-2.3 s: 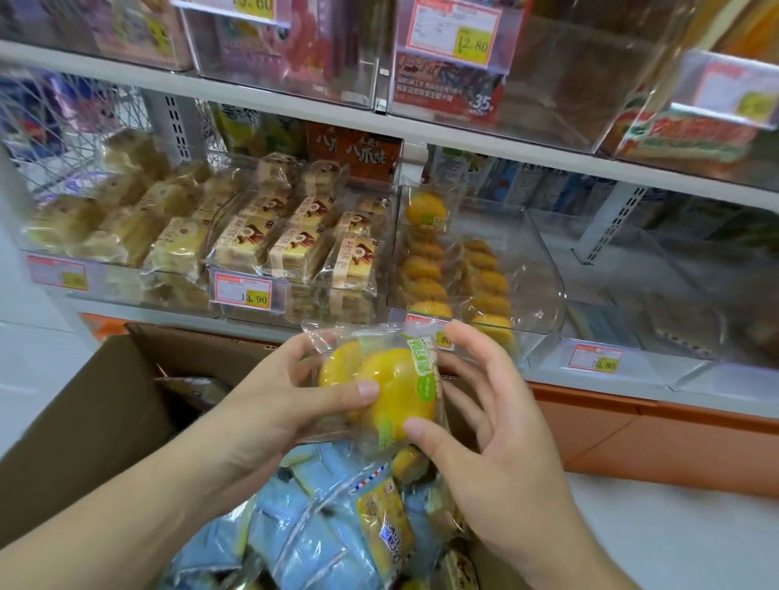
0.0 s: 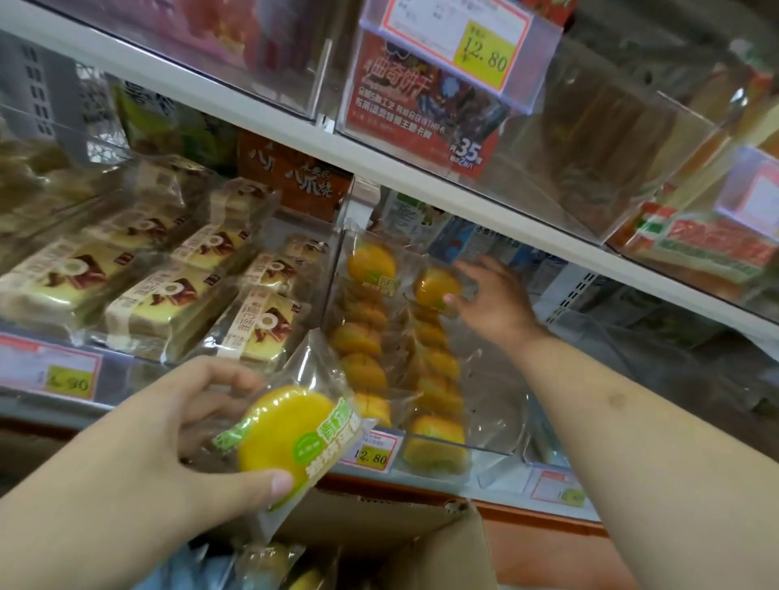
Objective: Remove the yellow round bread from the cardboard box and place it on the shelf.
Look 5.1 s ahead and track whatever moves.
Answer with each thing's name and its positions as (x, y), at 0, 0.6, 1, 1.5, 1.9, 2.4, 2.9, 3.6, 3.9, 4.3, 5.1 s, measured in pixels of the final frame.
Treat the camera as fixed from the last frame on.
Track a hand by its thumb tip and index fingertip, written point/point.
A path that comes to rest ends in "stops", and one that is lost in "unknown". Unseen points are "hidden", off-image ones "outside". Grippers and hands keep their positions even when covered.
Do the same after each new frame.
wrapped yellow round bread: hidden (363, 356) (371, 274) (373, 281) (377, 294) stops
wrapped yellow round bread: (307, 580) (307, 580) (307, 580) (307, 580) (307, 580) (307, 580) (307, 580) (307, 580) outside outside (447, 546)

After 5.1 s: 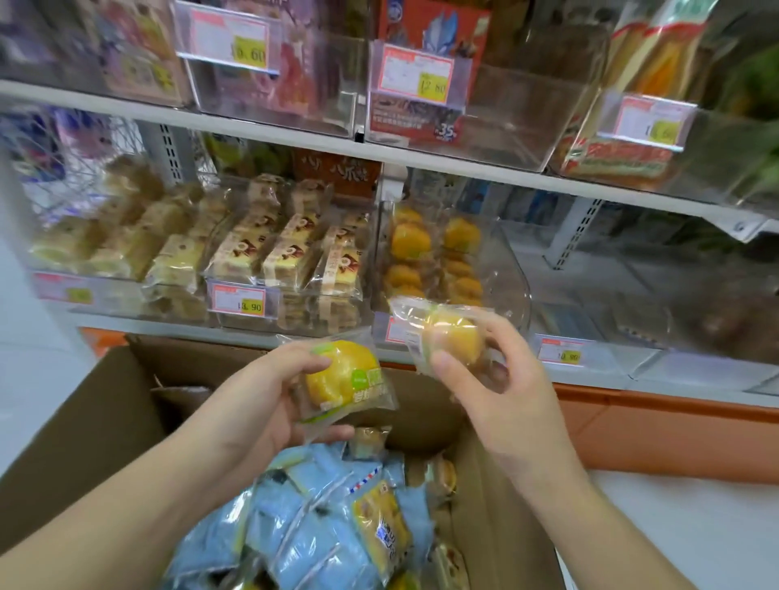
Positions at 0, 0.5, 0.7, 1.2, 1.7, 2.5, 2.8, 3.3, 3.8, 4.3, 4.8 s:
wrapped yellow round bread: (342, 375) (325, 347) (326, 333) (341, 331) (362, 289) (377, 282) (383, 284) (413, 248) (405, 246) (412, 256) (412, 256)
wrapped yellow round bread: (452, 337) (373, 357) (384, 348) (416, 343) (462, 272) (463, 243) stops
left hand: (325, 363)/(338, 354) (354, 351)/(342, 330) (373, 366)/(342, 308) (376, 357)/(348, 312) (372, 296)/(354, 272) (378, 284)/(367, 269) (384, 289)/(360, 271) (386, 286)/(357, 236) (378, 313)/(365, 254) (376, 317)/(368, 258) (398, 390)/(405, 352)
right hand: (435, 355)/(451, 320) (375, 379)/(401, 320) (382, 367)/(384, 369) (421, 351)/(446, 329) (458, 284)/(480, 256) (465, 245)/(466, 221) (473, 246)/(471, 220) (420, 265)/(422, 218) (410, 252)/(411, 220) (420, 256)/(419, 218) (481, 404)/(496, 367)

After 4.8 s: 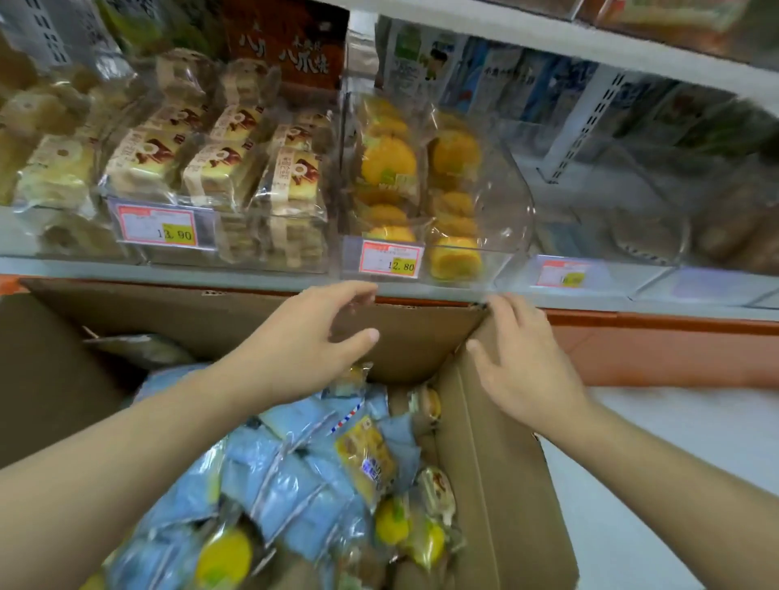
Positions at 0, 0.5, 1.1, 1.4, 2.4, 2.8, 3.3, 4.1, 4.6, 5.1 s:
wrapped rectangular layer cake: (437, 494) (437, 494) (428, 477) (391, 434) (210, 219) (164, 171) (216, 172) (291, 98) (309, 91) (309, 91)
left hand: (377, 331)/(383, 283) (433, 495)/(429, 450) (429, 497)/(429, 445) (387, 462)/(407, 390) (177, 265)/(171, 188) (89, 187)/(132, 177) (170, 88)/(199, 117) (184, 163)/(181, 105) (250, 259)/(278, 202) (360, 458)/(355, 416)
right hand: (474, 339)/(491, 295) (505, 391)/(510, 340) (491, 399)/(499, 352) (479, 396)/(482, 342) (258, 245)/(278, 232) (186, 183)/(241, 204) (220, 215)/(135, 58) (279, 86)/(281, 54) (350, 191)/(351, 142) (448, 406)/(444, 374)

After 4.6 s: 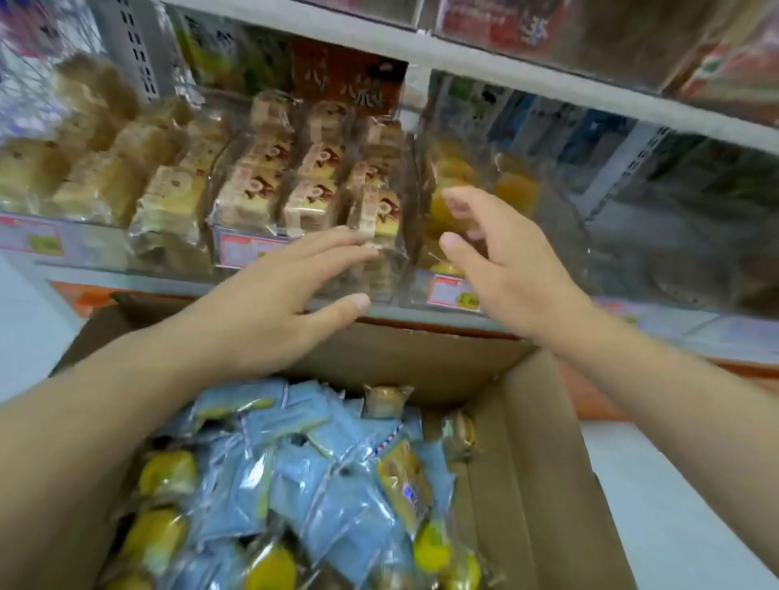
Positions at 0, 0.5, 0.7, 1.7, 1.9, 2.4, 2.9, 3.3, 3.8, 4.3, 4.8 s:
wrapped yellow round bread: (385, 400) (385, 400) (393, 397) (567, 381) (572, 377) (570, 373) (560, 337) (525, 322) (551, 302) (513, 331) (556, 324)
wrapped yellow round bread: (460, 431) (460, 431) (460, 431) (462, 430) (457, 435) (465, 430) (437, 347) (414, 315) (382, 331) (390, 338) (387, 325)
left hand: (368, 297)/(383, 243) (409, 483)/(402, 440) (396, 424)/(391, 383) (475, 438)/(466, 407) (479, 458)/(463, 407) (495, 437)/(474, 394) (485, 366)/(467, 331) (453, 285)/(452, 274) (466, 331)/(426, 294) (467, 297)/(444, 289) (436, 290)/(441, 286)
right hand: (446, 236)/(445, 190) (509, 438)/(502, 405) (519, 431)/(512, 400) (560, 400)/(571, 377) (568, 392)/(575, 379) (563, 387)/(573, 375) (559, 347)/(573, 325) (540, 367)/(538, 323) (537, 326)/(547, 291) (512, 355)/(542, 267) (555, 331)/(556, 298)

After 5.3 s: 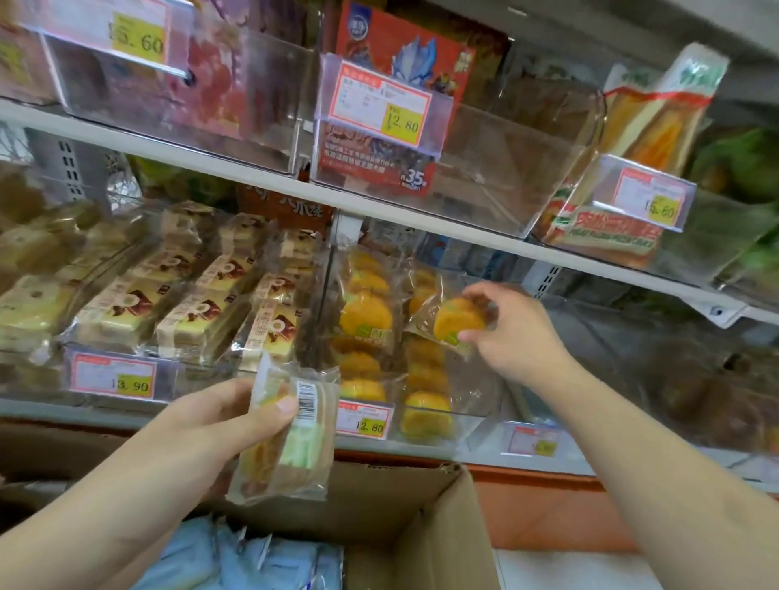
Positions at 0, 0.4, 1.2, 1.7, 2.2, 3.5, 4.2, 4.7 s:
wrapped yellow round bread: (459, 321) (430, 332) stops
wrapped yellow round bread: (286, 435) (284, 438) (387, 494) (369, 450) (351, 349) hidden (379, 372) (379, 372)
wrapped yellow round bread: hidden hidden hidden hidden hidden outside outside (331, 552)
left hand: (298, 409)/(308, 401) (297, 411)/(310, 399) (365, 523)/(333, 403) (338, 465)/(330, 393) (299, 451)/(309, 372) outside outside/(405, 582) outside/(291, 473)
right hand: (456, 338)/(459, 296) (437, 335)/(434, 304) (414, 520)/(407, 429) (392, 466)/(400, 410) (364, 344)/(356, 319) outside/(490, 560) outside/(447, 558) outside/(381, 510)

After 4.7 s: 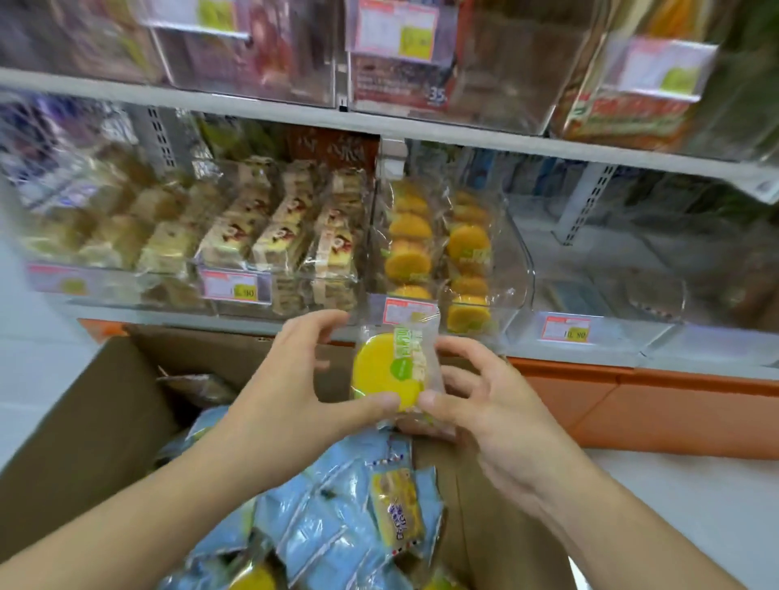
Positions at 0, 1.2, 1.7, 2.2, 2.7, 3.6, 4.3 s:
wrapped yellow round bread: (389, 370) (415, 267) stops
wrapped yellow round bread: outside outside outside outside outside (275, 504) (283, 441)
wrapped yellow round bread: outside outside outside outside outside outside (369, 507)
left hand: (399, 410)/(358, 321) (404, 256)/(397, 233) (401, 271)/(397, 218) (453, 512)/(458, 478) outside/(468, 577) (319, 530)/(278, 473) (337, 445)/(289, 429)
right hand: (418, 407)/(423, 350) (436, 266)/(445, 246) (454, 285)/(468, 239) (501, 471)/(531, 401) (508, 469)/(530, 397) outside/(395, 580) (381, 505)/(384, 479)

